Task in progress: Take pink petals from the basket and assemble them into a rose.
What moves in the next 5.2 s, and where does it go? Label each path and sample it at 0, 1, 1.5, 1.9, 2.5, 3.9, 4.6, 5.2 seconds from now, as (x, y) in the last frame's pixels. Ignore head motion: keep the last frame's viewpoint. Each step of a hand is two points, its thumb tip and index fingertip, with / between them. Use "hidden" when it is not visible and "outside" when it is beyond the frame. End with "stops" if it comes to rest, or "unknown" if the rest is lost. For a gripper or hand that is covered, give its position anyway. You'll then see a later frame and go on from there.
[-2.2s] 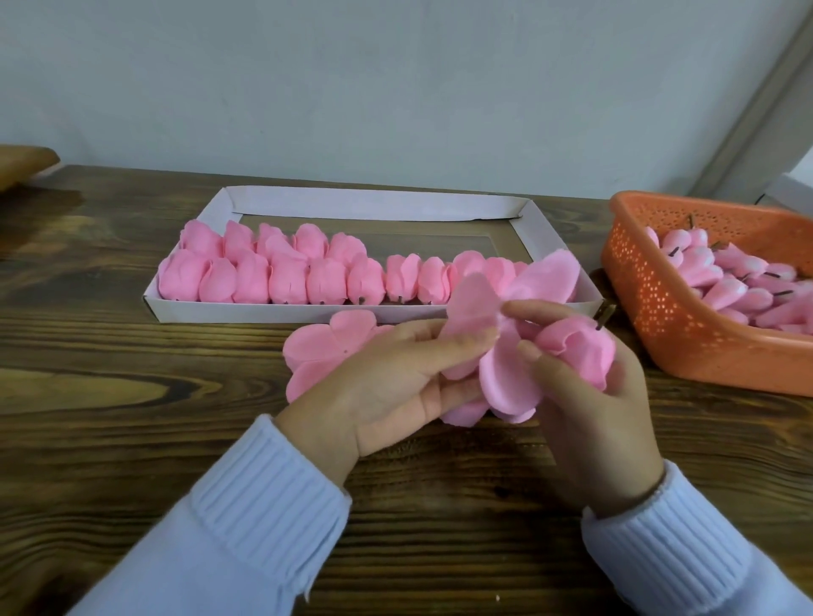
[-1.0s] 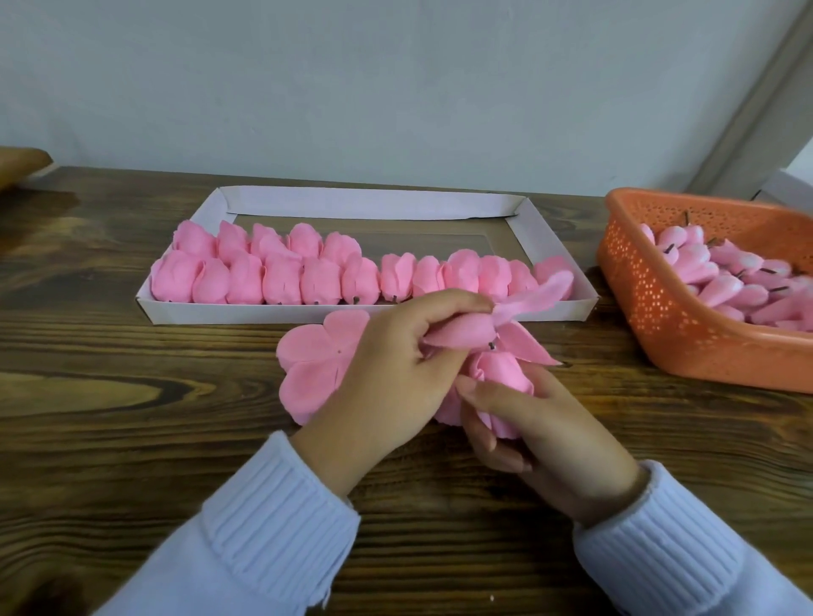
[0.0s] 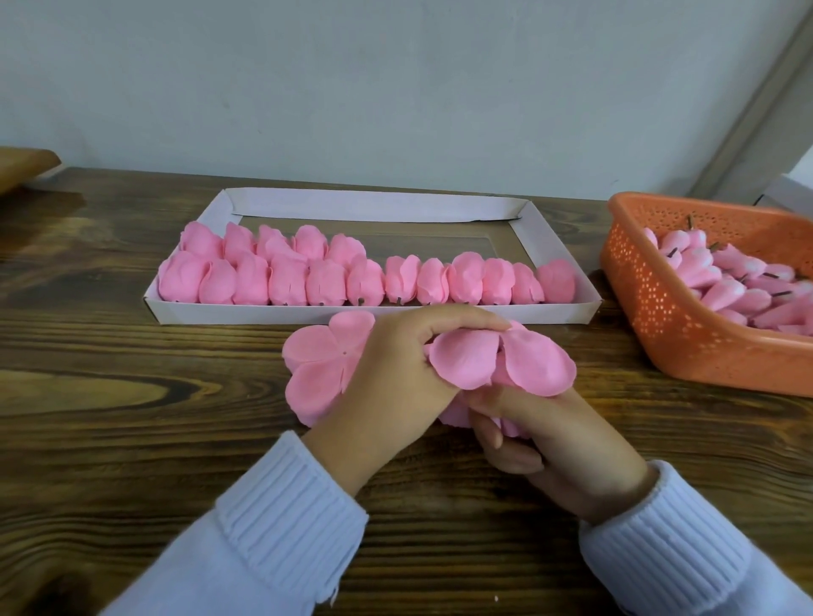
pink rose head: (504, 387) (510, 388) (469, 348) (464, 350) (474, 348) (469, 353) (470, 367) (475, 357)
pink five-petal sheet: (503, 353) (505, 388) (469, 345) (464, 350) (474, 348) hidden hidden hidden
left hand: (477, 355)/(510, 314) (508, 335)/(511, 310) (463, 295)/(458, 274) (474, 309)/(482, 292) (525, 370)/(499, 277) (502, 369)/(485, 264) (500, 375)/(504, 265) (514, 378)/(507, 277)
right hand: (468, 391)/(497, 432) (488, 456)/(483, 392) (477, 409)/(433, 351) (517, 327)/(429, 314) (518, 331)/(426, 316) (467, 314)/(464, 322) (449, 335)/(459, 343) (477, 313)/(489, 331)

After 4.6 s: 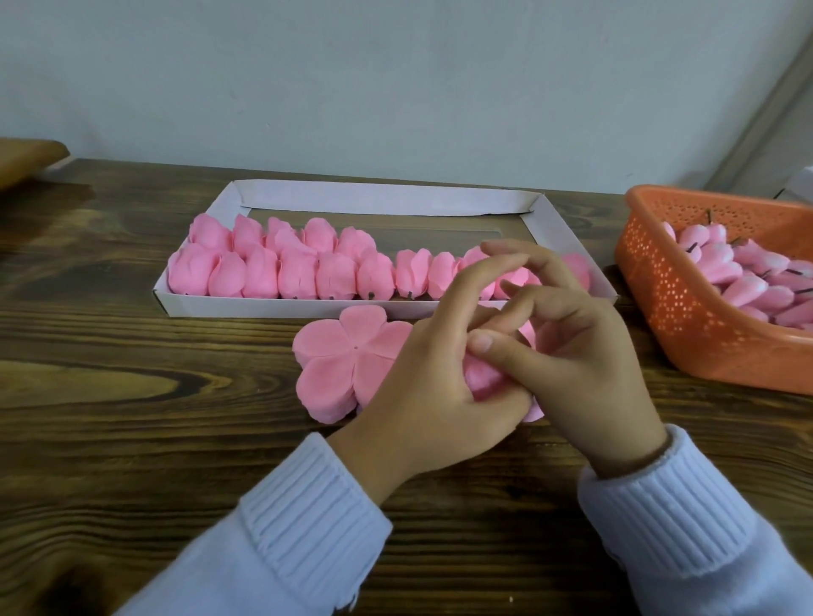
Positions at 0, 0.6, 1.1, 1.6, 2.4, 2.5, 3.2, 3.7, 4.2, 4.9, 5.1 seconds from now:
pink rose head: (486, 365) (491, 355) (490, 346) (484, 355) (481, 341) (477, 343) (473, 335) (445, 307) (463, 308) (455, 304) (459, 315)
left hand: (516, 372)/(522, 260) (531, 376)/(524, 273) (521, 373)/(518, 280) (505, 371)/(495, 252) (553, 388)/(540, 291) (549, 383)/(535, 307) (541, 371)/(517, 314) (517, 327)/(476, 286) (528, 347)/(490, 284) (526, 342)/(486, 292) (530, 352)/(510, 322)
right hand: (466, 332)/(477, 340) (494, 309)/(507, 327) (511, 295)/(516, 316) (477, 347)/(458, 322) (467, 332)/(430, 320) (465, 338)/(429, 316) (486, 346)/(430, 297) (501, 328)/(506, 318) (488, 336)/(487, 329) (490, 341)/(500, 315) (492, 338)/(511, 311)

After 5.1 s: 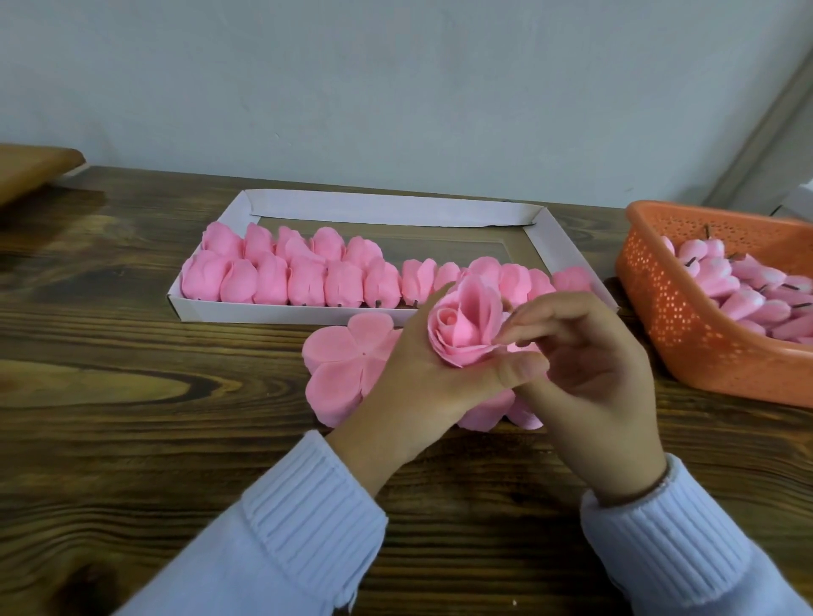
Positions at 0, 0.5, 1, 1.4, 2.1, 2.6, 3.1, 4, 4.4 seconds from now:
pink rose head: (466, 323) (478, 340) (497, 363) (498, 366) (482, 343) (470, 336) (481, 341) (449, 315) (472, 323)
left hand: (534, 359)/(514, 330) (535, 358)/(547, 337) (560, 413)/(550, 372) (562, 403)/(554, 389) (545, 368)/(532, 358) (541, 354)/(516, 347) (564, 372)/(529, 297) (517, 324)/(487, 315) (530, 357)/(497, 313)
right hand: (498, 345)/(517, 320) (519, 327)/(502, 317) (508, 355)/(509, 361) (512, 336)/(524, 381) (545, 304)/(520, 318) (457, 372)/(473, 406) (500, 352)/(445, 342) (497, 337)/(460, 313) (515, 338)/(504, 329)

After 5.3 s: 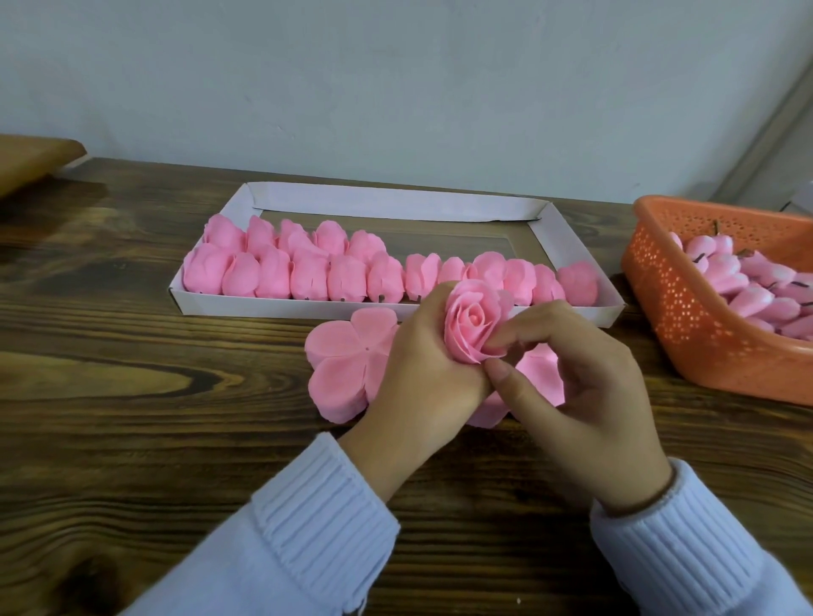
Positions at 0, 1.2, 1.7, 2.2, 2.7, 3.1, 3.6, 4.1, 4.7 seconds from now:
pink rose head: (476, 321) (476, 322) (484, 333) (479, 332) (478, 337) (478, 338) (474, 339) (470, 338) (475, 342)
left hand: (524, 353)/(509, 307) (544, 348)/(531, 320) (545, 362)/(529, 326) (552, 338)/(550, 325) (539, 338)/(544, 329) (546, 345)/(551, 329) (535, 342)/(554, 332) stops
right hand: (492, 354)/(484, 341) (495, 354)/(486, 389) (472, 355)/(447, 370) (505, 334)/(442, 321) (512, 328)/(441, 314) (498, 327)/(449, 313) (500, 332)/(447, 322) (492, 329)/(437, 325) (484, 338)/(443, 326)

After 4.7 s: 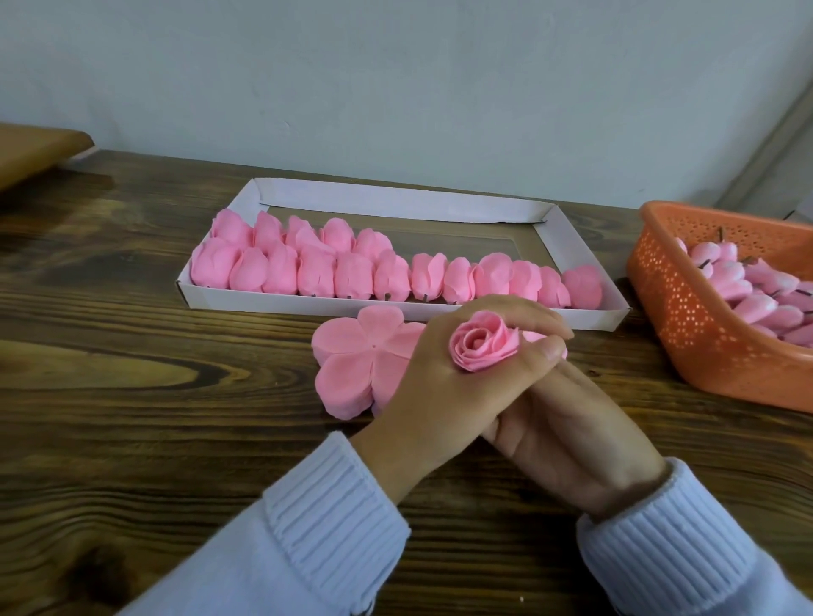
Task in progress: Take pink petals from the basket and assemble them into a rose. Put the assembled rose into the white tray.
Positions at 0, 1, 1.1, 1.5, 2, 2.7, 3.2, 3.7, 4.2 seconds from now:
pink rose head: (484, 342) (484, 344) (476, 341) (480, 342) (485, 330) (494, 309) (413, 168) (404, 195) (397, 240)
left hand: (548, 339)/(566, 332) (542, 341)/(559, 341) (535, 337)/(550, 338) (549, 337)/(554, 336) (541, 332)/(546, 319) (502, 309)/(460, 240) (392, 167)/(424, 146) (403, 208)/(420, 215) (420, 238)/(396, 260)
right hand: (493, 338)/(452, 325) (491, 342)/(455, 324) (498, 349)/(455, 318) (497, 351)/(456, 319) (500, 344)/(454, 313) (486, 350)/(505, 334) (515, 337)/(520, 323) (502, 349)/(508, 332) (499, 350)/(501, 334)

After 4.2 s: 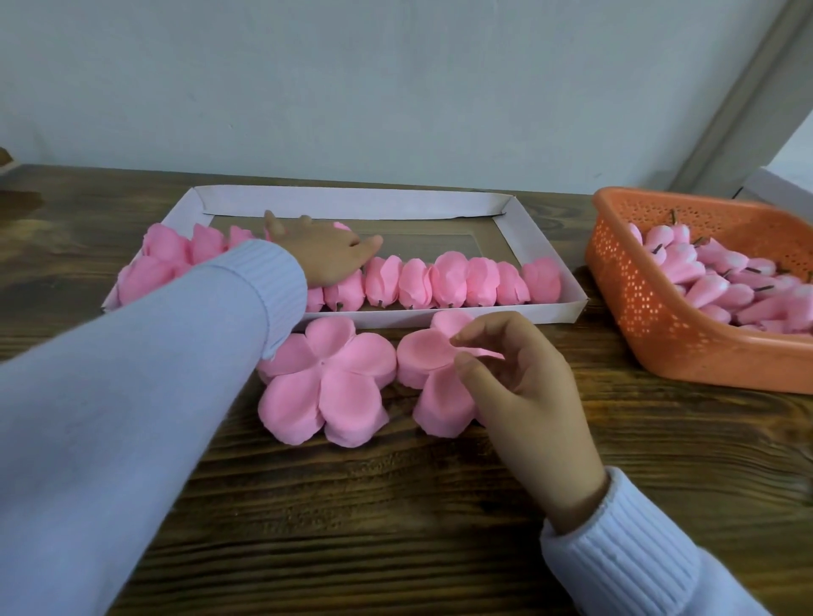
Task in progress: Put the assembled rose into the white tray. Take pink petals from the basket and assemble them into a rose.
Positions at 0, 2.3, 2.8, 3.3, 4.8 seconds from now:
pink five-petal sheet: (455, 359) (455, 359) (455, 359) hidden (419, 333)

